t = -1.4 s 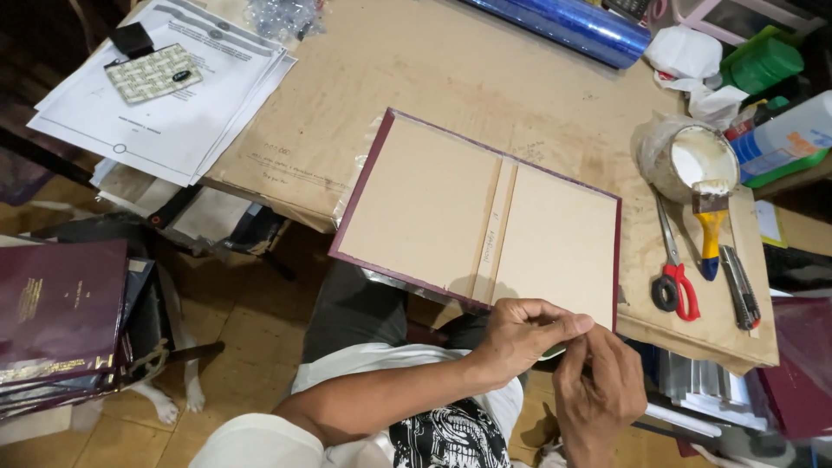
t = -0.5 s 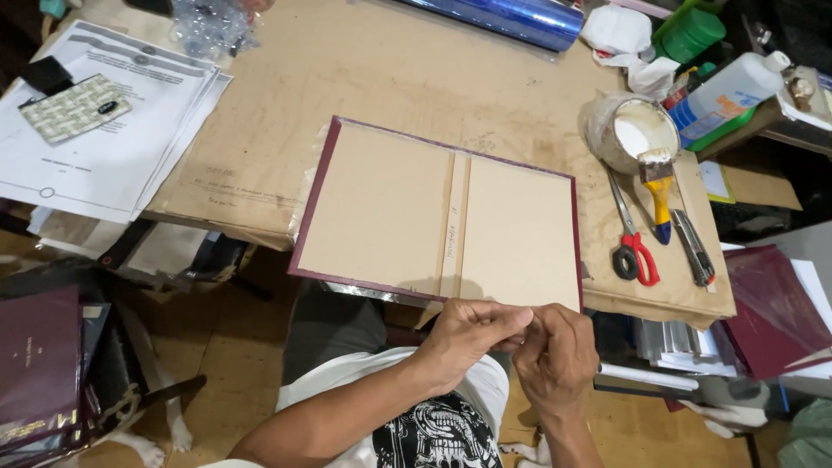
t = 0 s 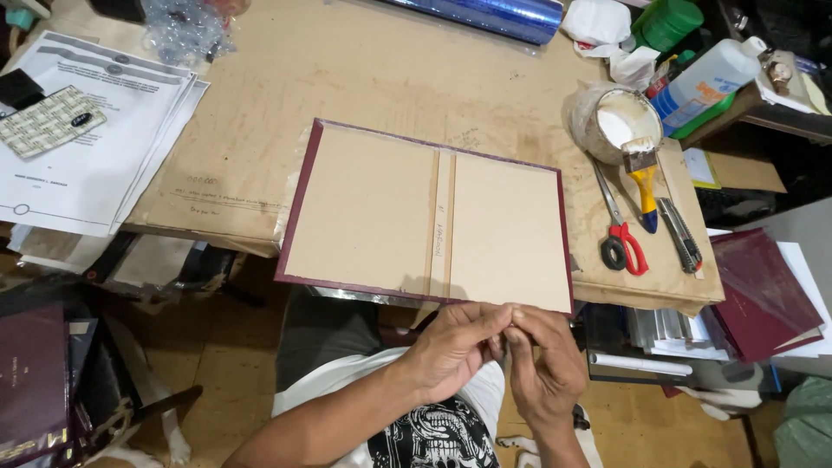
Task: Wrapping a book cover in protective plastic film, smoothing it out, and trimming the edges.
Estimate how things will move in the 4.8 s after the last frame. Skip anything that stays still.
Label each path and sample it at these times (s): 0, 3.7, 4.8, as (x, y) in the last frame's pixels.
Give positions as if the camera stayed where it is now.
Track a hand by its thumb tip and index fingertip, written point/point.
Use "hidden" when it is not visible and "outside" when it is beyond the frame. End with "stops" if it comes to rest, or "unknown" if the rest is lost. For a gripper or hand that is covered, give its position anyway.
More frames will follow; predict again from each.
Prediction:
left hand: (507, 318)/(511, 325) (174, 81)/(178, 79) (284, 236)/(279, 239)
right hand: (510, 330)/(515, 316) (584, 230)/(582, 234) (576, 278)/(591, 269)

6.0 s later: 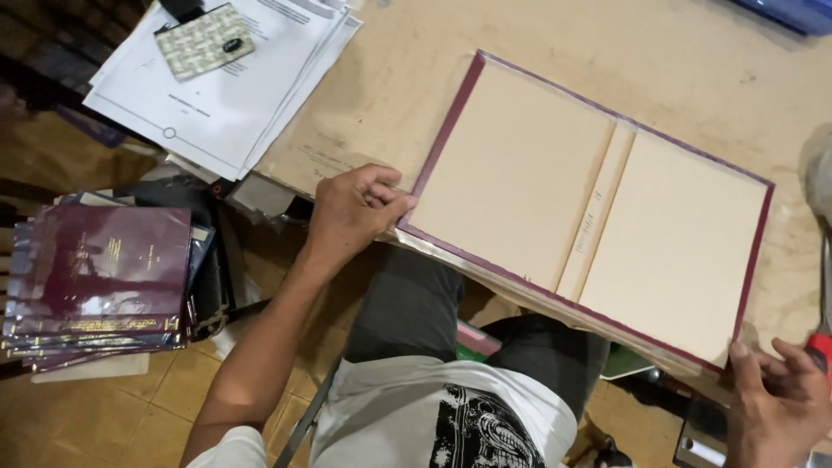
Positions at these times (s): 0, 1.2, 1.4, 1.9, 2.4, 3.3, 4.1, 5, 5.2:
maroon-edged book cover in clear film: (589, 212) (589, 200) (587, 199) (581, 202) (583, 208) (585, 198) (588, 200) (576, 196) (572, 197)
yellow and blue handled glue brush: outside outside outside outside outside (737, 415) (787, 440) (648, 368) (559, 414)
left hand: (413, 203)/(401, 178) (411, 192)/(396, 174) (409, 192)/(395, 173) (403, 188)/(385, 170) (544, 317)/(566, 288) (602, 312)/(600, 278) (600, 311)/(603, 278) (546, 257)/(590, 270) (547, 258)/(583, 274)
right hand: (743, 342)/(774, 342) (743, 346)/(772, 341) (744, 347)/(773, 341) (746, 348)/(770, 341) outside (712, 417)/(719, 406) (725, 420)/(723, 418) (611, 384)/(601, 384) (570, 421)/(554, 398)

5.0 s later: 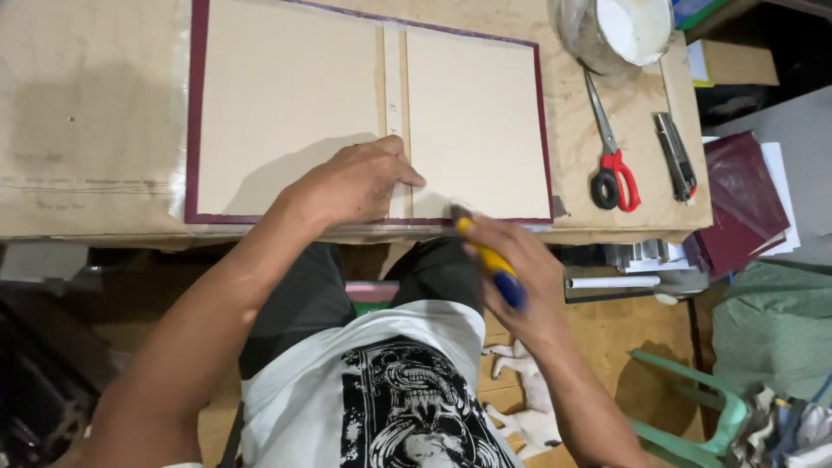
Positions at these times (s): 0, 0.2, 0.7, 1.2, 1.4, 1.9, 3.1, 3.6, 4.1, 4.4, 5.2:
yellow and blue handled glue brush: (484, 251) (423, 332) (515, 317) (467, 268) (384, 305) (379, 278) (179, 364) (146, 317) (148, 304) (150, 292) (372, 272)
left hand: (374, 191)/(420, 186) (375, 192)/(414, 192) (344, 203)/(363, 134) (329, 212)/(311, 152) (328, 210)/(313, 149) (288, 194)/(292, 143) (297, 198)/(293, 119) (295, 186)/(300, 117) (290, 181)/(287, 130) (296, 182)/(294, 125) (372, 185)/(311, 103)
right hand: (462, 280)/(454, 285) (433, 332)/(418, 318) (524, 327)/(519, 302) (452, 267)/(467, 250) (400, 313)/(390, 319) (373, 280)/(369, 276) (227, 341)/(214, 347) (203, 342)/(194, 292) (228, 309)/(172, 299) (205, 285)/(164, 284) (363, 289)/(356, 266)

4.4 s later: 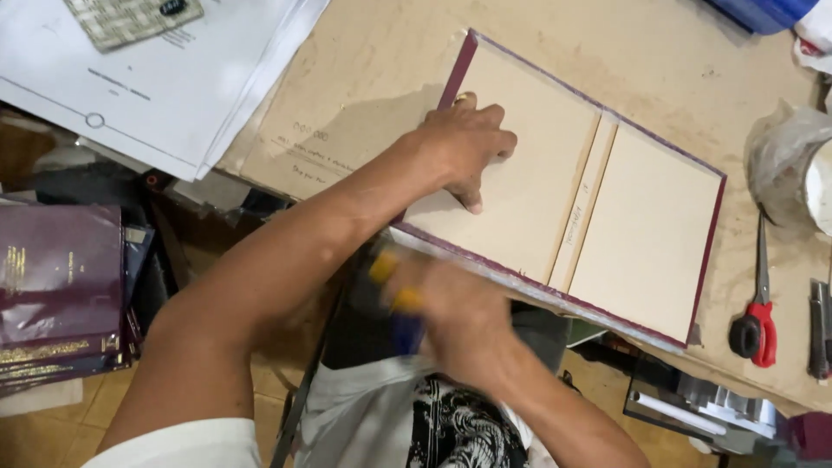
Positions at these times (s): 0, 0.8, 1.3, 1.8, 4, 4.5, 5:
maroon-edged book cover in clear film: (567, 198) (569, 189) (559, 189) (574, 188) (566, 195) (564, 190) (563, 164)
yellow and blue handled glue brush: (395, 286) (554, 337) (569, 365) (652, 390) outside outside outside
left hand: (475, 214)/(493, 165) (543, 243)/(520, 153) (527, 248)/(569, 220) (596, 248)/(594, 216) (586, 327)/(615, 294) (564, 311)/(565, 301) (566, 274)/(567, 271)
right hand: (420, 291)/(390, 277) (530, 344)/(528, 320) (573, 387)/(558, 371) (640, 414)/(624, 394) outside outside/(790, 261) (651, 319)/(675, 277)

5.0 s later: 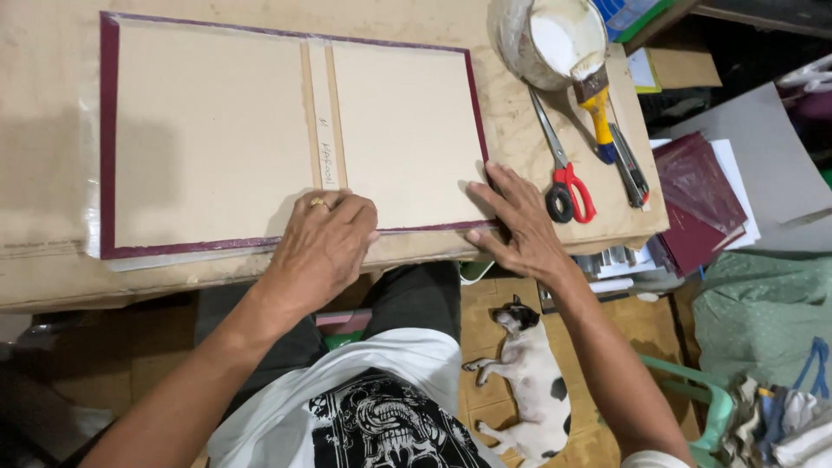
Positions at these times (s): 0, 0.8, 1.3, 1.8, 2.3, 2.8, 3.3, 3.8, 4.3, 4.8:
maroon-edged book cover in clear film: (299, 134) (301, 135) (306, 132) (303, 132) (308, 128) (302, 123) (305, 125) (311, 119) (316, 127) (308, 124)
left hand: (366, 235)/(368, 231) (423, 214)/(413, 169) (419, 197)/(412, 148) (477, 74)/(469, 34) (415, 209)/(406, 133) (404, 207)/(389, 156) (419, 203)/(399, 147) (419, 219)/(399, 151) (344, 240)/(326, 152) (327, 213)/(319, 154)
right hand: (466, 236)/(467, 188) (441, 238)/(440, 172) (439, 196)/(424, 163) (445, 176)/(432, 144) (448, 139)/(442, 120) (436, 222)/(424, 181) (446, 218)/(431, 183) (426, 211)/(420, 170) (415, 207)/(419, 160) (339, 218)/(343, 163)

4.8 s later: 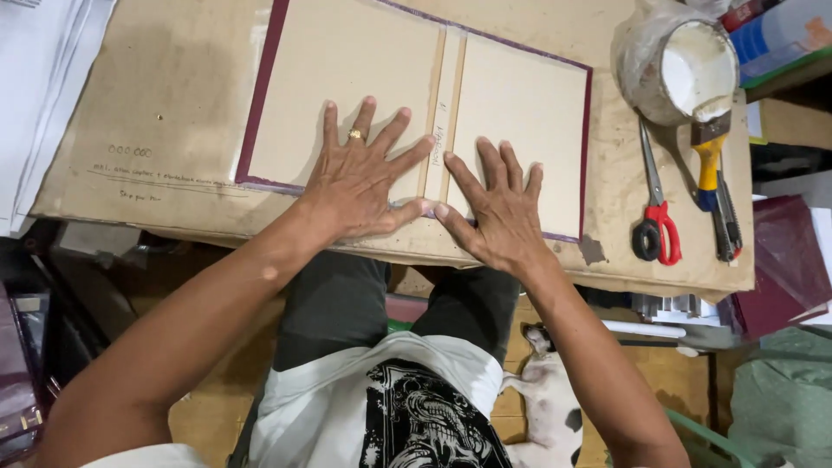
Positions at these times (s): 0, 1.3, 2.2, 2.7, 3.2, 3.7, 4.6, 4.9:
left hand: (430, 204)/(429, 147) (368, 185)/(371, 130) (278, 191)/(280, 129) (272, 188)/(279, 130) (291, 191)/(285, 123) (335, 191)/(320, 120) (422, 204)/(428, 141) (444, 210)/(450, 145)
right hand: (436, 210)/(446, 159) (393, 193)/(393, 150) (314, 208)/(341, 131) (291, 198)/(316, 129) (335, 202)/(337, 142) (382, 174)/(367, 147) (451, 205)/(457, 148) (446, 186)/(440, 143)

